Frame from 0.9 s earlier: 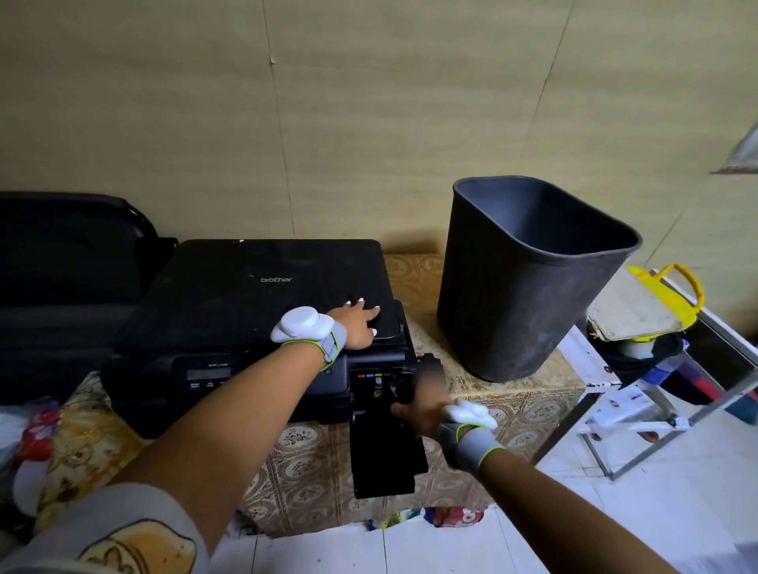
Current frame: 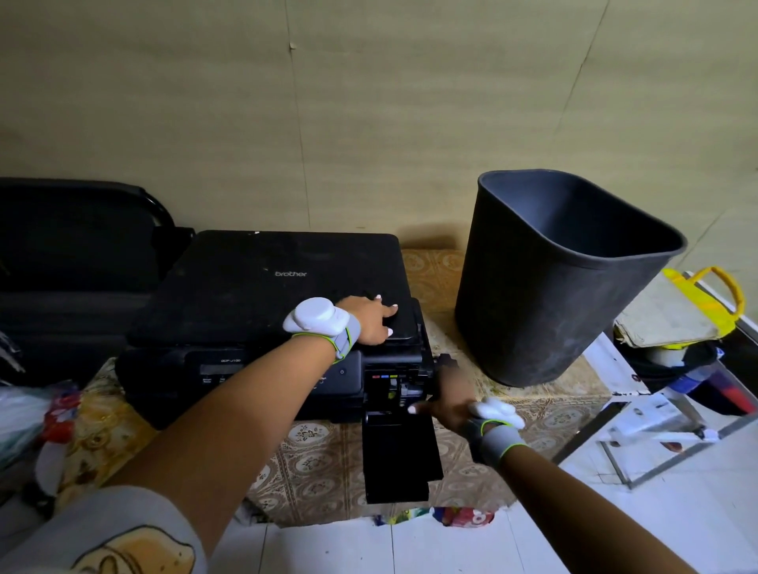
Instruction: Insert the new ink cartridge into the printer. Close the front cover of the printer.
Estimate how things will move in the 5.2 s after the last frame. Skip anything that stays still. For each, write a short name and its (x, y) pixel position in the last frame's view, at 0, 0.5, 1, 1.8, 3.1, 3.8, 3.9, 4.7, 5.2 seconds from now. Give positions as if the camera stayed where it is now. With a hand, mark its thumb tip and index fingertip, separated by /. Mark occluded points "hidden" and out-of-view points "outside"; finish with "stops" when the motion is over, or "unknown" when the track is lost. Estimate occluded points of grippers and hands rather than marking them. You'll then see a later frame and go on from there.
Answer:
black printer front cover: (399, 458) (399, 458) (399, 458) (403, 416) (395, 401) stops
left hand: (390, 326)/(396, 300) (393, 325)/(401, 301) (390, 334)/(398, 306) (396, 330)/(397, 311) (376, 374)/(400, 308) (378, 373)/(400, 308) (377, 373)/(400, 309) (364, 319)/(366, 266) (366, 337)/(362, 296)
right hand: (410, 403)/(433, 378) (412, 394)/(437, 378) (414, 407)/(435, 388) (435, 396)/(433, 407) (416, 383)/(423, 365) (417, 380)/(424, 365) (418, 381)/(423, 365) (406, 313)/(416, 280) (392, 335)/(395, 309)

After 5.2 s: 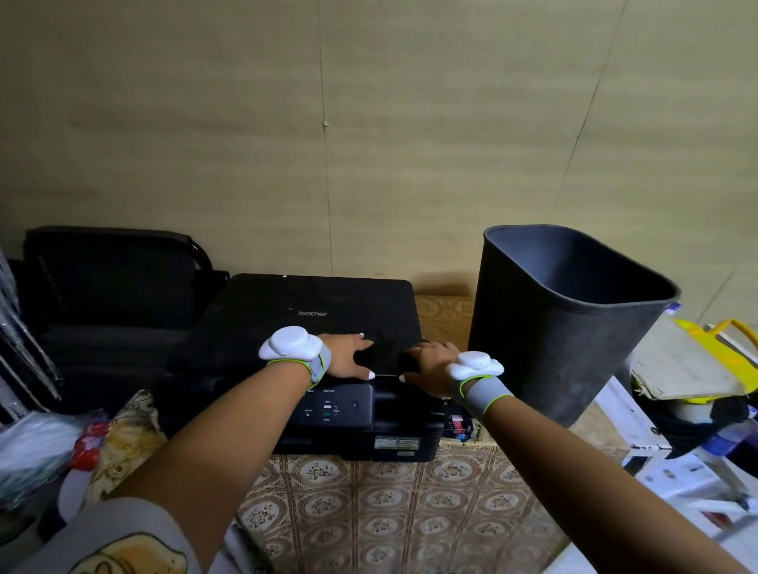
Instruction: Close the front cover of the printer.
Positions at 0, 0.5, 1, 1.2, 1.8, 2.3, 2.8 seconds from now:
bunch of black ink cartridges: (457, 423) (457, 423) (457, 416) (453, 417) (450, 417) (464, 401) (463, 295)
left hand: (375, 371)/(373, 335) (445, 370)/(444, 341) (458, 375)/(458, 354) (454, 374)/(454, 353) (453, 373)/(455, 349) (449, 368)/(449, 342) (439, 260)/(445, 239)
right hand: (400, 372)/(404, 348) (470, 395)/(477, 370) (451, 443)/(460, 392) (448, 442)/(450, 390) (440, 439)/(447, 403) (455, 426)/(469, 386) (461, 318)/(473, 274)

